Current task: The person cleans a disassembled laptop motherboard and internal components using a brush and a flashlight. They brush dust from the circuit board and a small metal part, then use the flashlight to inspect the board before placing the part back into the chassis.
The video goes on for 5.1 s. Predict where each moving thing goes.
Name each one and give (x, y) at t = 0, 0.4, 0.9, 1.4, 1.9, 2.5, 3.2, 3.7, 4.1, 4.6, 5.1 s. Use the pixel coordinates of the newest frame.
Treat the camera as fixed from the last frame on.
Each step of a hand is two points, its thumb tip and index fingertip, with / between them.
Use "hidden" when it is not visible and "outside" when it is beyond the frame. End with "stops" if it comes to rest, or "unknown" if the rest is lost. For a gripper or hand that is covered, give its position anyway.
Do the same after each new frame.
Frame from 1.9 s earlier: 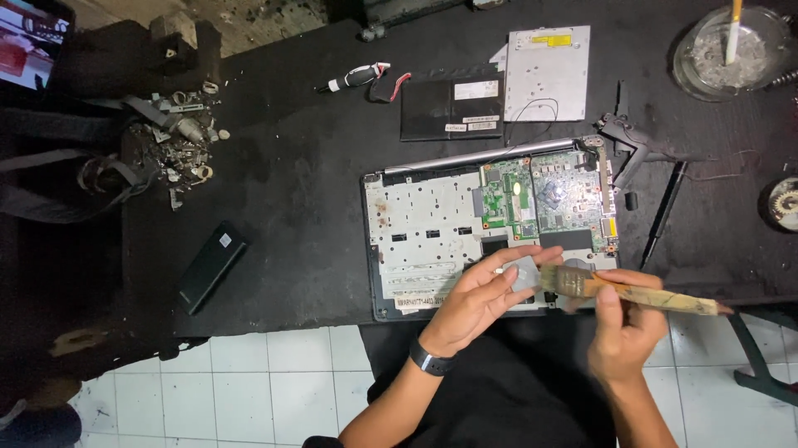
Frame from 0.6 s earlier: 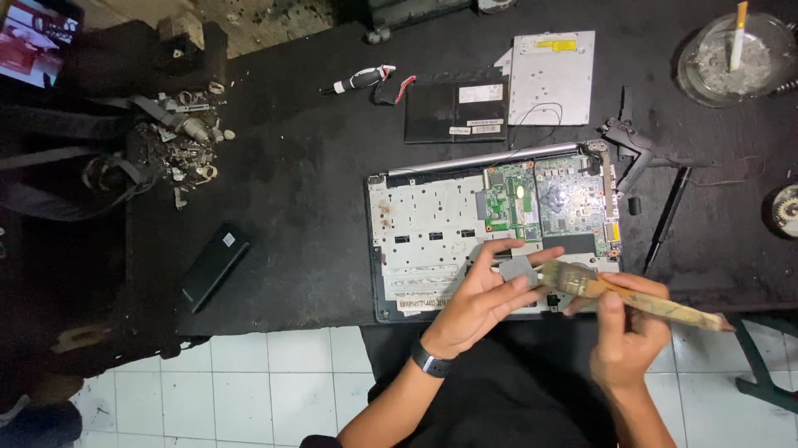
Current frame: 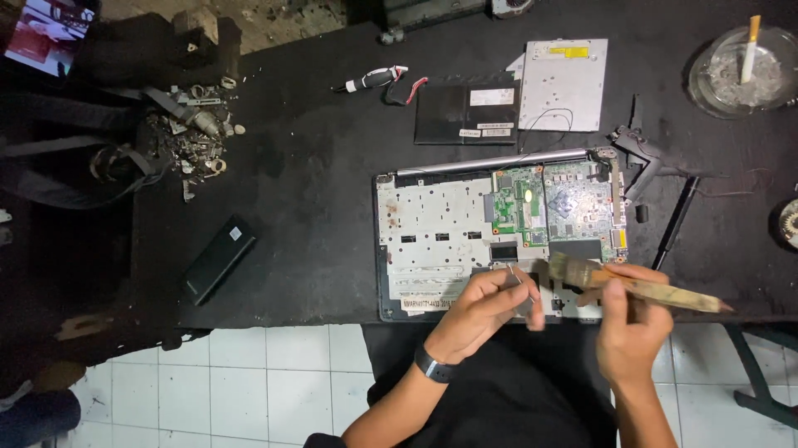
wooden-handled paintbrush: (633, 285) (635, 293) (632, 296) (621, 297) (622, 294) (572, 280) (532, 257) (513, 270) stops
left hand: (528, 289)/(538, 304) (538, 276)/(545, 279) (538, 273)/(528, 241) (569, 313)/(588, 281) (561, 316)/(501, 311) (544, 297)/(536, 299) (542, 311)/(589, 303) (555, 314)/(591, 299) (567, 321)/(604, 305) (561, 344)/(605, 338) (561, 351)/(588, 335)
right hand: (618, 283)/(617, 272) (611, 281)/(611, 271) (608, 281)/(610, 270) (605, 279)/(607, 270) (605, 280)/(607, 268) (571, 270)/(588, 291) (566, 324)/(530, 345) (570, 332)/(545, 333) (550, 322)/(540, 331) (567, 362)/(520, 313) (560, 341)/(541, 327)

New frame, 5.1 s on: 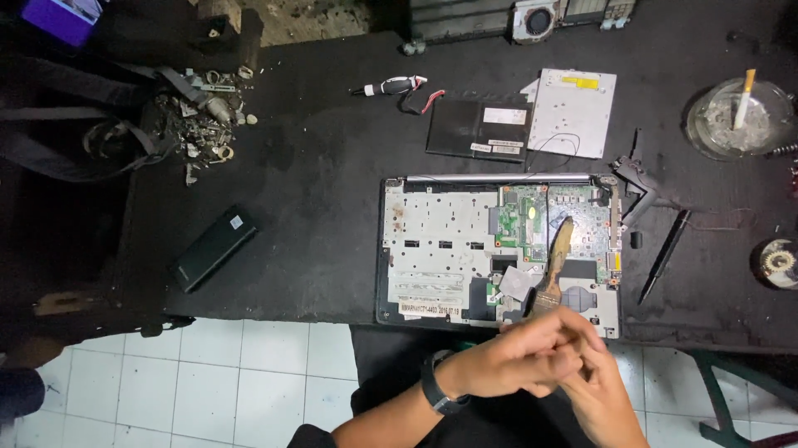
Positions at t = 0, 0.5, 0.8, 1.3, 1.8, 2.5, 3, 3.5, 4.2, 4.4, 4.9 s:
thin gray square pad: hidden (580, 327) (585, 333) hidden hidden hidden hidden (629, 380) (566, 333) (580, 327) (590, 319)
left hand: (567, 360)/(591, 347) (570, 342)/(520, 339) (579, 359)/(579, 351) (591, 374)/(601, 361) (583, 363)/(606, 350) (574, 365)/(597, 338) (593, 375)/(601, 350) (592, 390)/(620, 368) (571, 348)/(588, 297) (572, 345)/(589, 302) (570, 360)/(565, 398)
right hand: (555, 355)/(536, 341) (653, 344)/(602, 313) (711, 370)/(630, 337) (690, 387)/(613, 352) (676, 367)/(616, 334) (649, 368)/(597, 324) (633, 372)/(587, 337) (644, 374)/(591, 390) (570, 333)/(540, 349) (570, 328)/(566, 362) (554, 350)/(554, 303)

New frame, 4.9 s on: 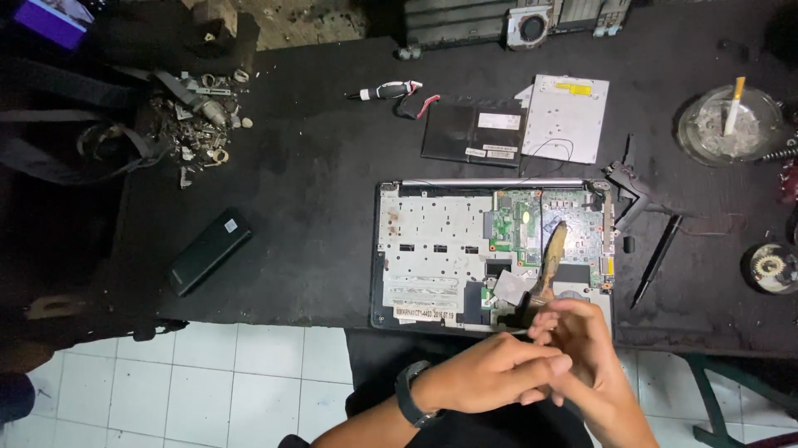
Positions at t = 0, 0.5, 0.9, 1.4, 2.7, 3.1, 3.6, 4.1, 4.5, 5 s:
wooden-handled paintbrush: (547, 265) (547, 265) (547, 265) (558, 270) (588, 288) (579, 295) (631, 314) (595, 313) (547, 311) (543, 311)
small gray square metal plate: (509, 287) (509, 287) (509, 287) (511, 285) (542, 314) (554, 333) (525, 286) (528, 289) (530, 286) (526, 281)
thin gray square pad: (582, 322) (591, 314) (598, 308) hidden hidden hidden hidden hidden hidden hidden
left hand: (562, 363)/(558, 401) (553, 342)/(546, 371) (505, 317)/(501, 292) (509, 301)/(507, 271) (545, 329)/(547, 335) (553, 345)/(544, 364) (535, 305)/(543, 273) (534, 310)/(542, 269) (528, 311)/(540, 265) (528, 311)/(537, 263)
right hand: (547, 353)/(548, 306) (537, 348)/(521, 300) (616, 309)/(608, 305) (540, 279)/(560, 299) (541, 315)/(573, 287) (546, 334)/(559, 276) (630, 308)/(607, 301) (578, 310)/(585, 297) (557, 307)/(558, 294) (559, 300)/(559, 291)

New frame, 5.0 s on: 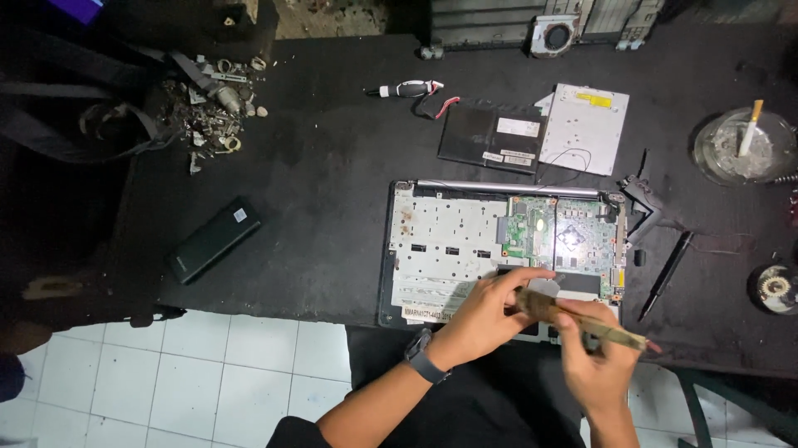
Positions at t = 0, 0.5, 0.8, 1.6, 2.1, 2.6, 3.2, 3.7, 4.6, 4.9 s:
wooden-handled paintbrush: (583, 322) (578, 332) (586, 334) (605, 326) (607, 324) (606, 321) (639, 361) (612, 355) (609, 345) (590, 349)
small gray square metal plate: (542, 290) (543, 292) (545, 296) (544, 295) (547, 293) (543, 291) (525, 295) (540, 313) (538, 313) (534, 310)
left hand: (542, 320)/(554, 273) (543, 321)/(556, 276) (549, 322)/(559, 279) (551, 322)/(560, 280) (551, 322)/(559, 274) (546, 319)/(557, 276) (541, 301)/(550, 290) (534, 291)/(588, 289) (532, 291)/(579, 286) (532, 290)/(578, 283)
right hand: (573, 311)/(573, 302) (570, 317)/(570, 309) (574, 316)/(575, 310) (580, 316)/(578, 308) (584, 316)/(586, 304) (583, 311)/(584, 301) (628, 352)/(619, 337) (578, 347)/(578, 337) (582, 323)/(580, 329) (569, 327)/(567, 335)

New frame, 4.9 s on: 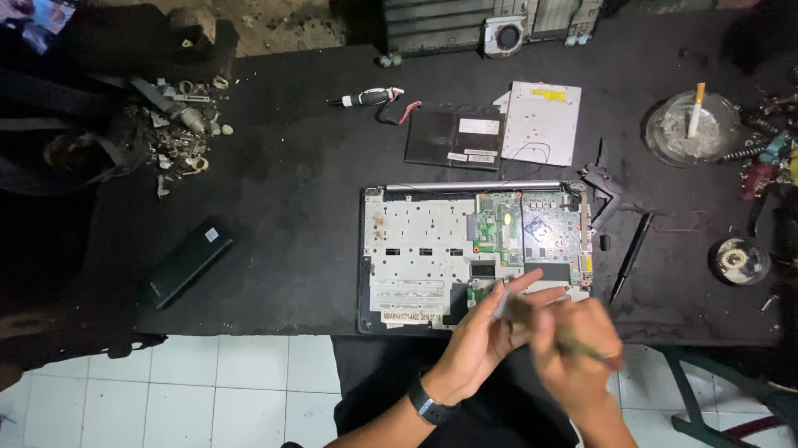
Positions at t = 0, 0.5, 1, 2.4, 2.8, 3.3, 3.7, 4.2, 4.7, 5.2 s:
wooden-handled paintbrush: (561, 336) (581, 328) (574, 330) (699, 278) (704, 191) (724, 217) (728, 230) stops
small gray square metal plate: (505, 302) (509, 302) (502, 296) (597, 283) (620, 188) (625, 180) stops
slim black screwdriver: (631, 256) (631, 256) (631, 256) (631, 256) (631, 256) (631, 256) (631, 256) (654, 254) (667, 185) (649, 177)
left hand: (498, 282)/(544, 272) (497, 281)/(544, 270) (490, 273)/(540, 263) (479, 329)/(499, 287) (439, 276)/(446, 248) (443, 277)/(453, 246) (442, 276)/(453, 247) (442, 276)/(453, 247) (458, 264)/(466, 238) (504, 281)/(495, 222)
right hand: (538, 316)/(538, 325) (551, 307)/(555, 316) (533, 314)/(537, 318) (610, 285)/(602, 287) (637, 195)/(645, 190) (674, 250)/(700, 226) (630, 253)/(660, 271) (658, 255)/(645, 272) (625, 199)/(734, 164) (616, 187)/(694, 165)

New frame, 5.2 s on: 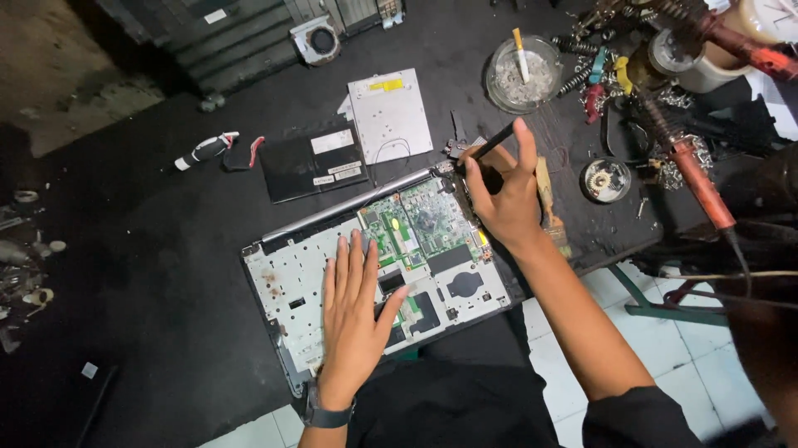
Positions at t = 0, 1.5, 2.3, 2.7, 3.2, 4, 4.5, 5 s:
slim black screwdriver: (489, 146) (474, 154) (484, 151) (482, 153) (486, 152) (516, 153) (516, 170) (514, 160)
left hand: (408, 291)/(375, 238) (403, 287)/(381, 239) (402, 288)/(384, 241) (403, 288)/(385, 241) (403, 289)/(389, 244) (414, 248)/(411, 222) (449, 195)/(450, 188) (352, 136)/(353, 135)
right hand: (470, 161)/(516, 126) (461, 164)/(499, 144) (472, 159)/(506, 139) (468, 159)/(510, 138) (470, 159)/(513, 135) (477, 159)/(554, 129) (474, 177)/(564, 140) (477, 167)/(556, 129)

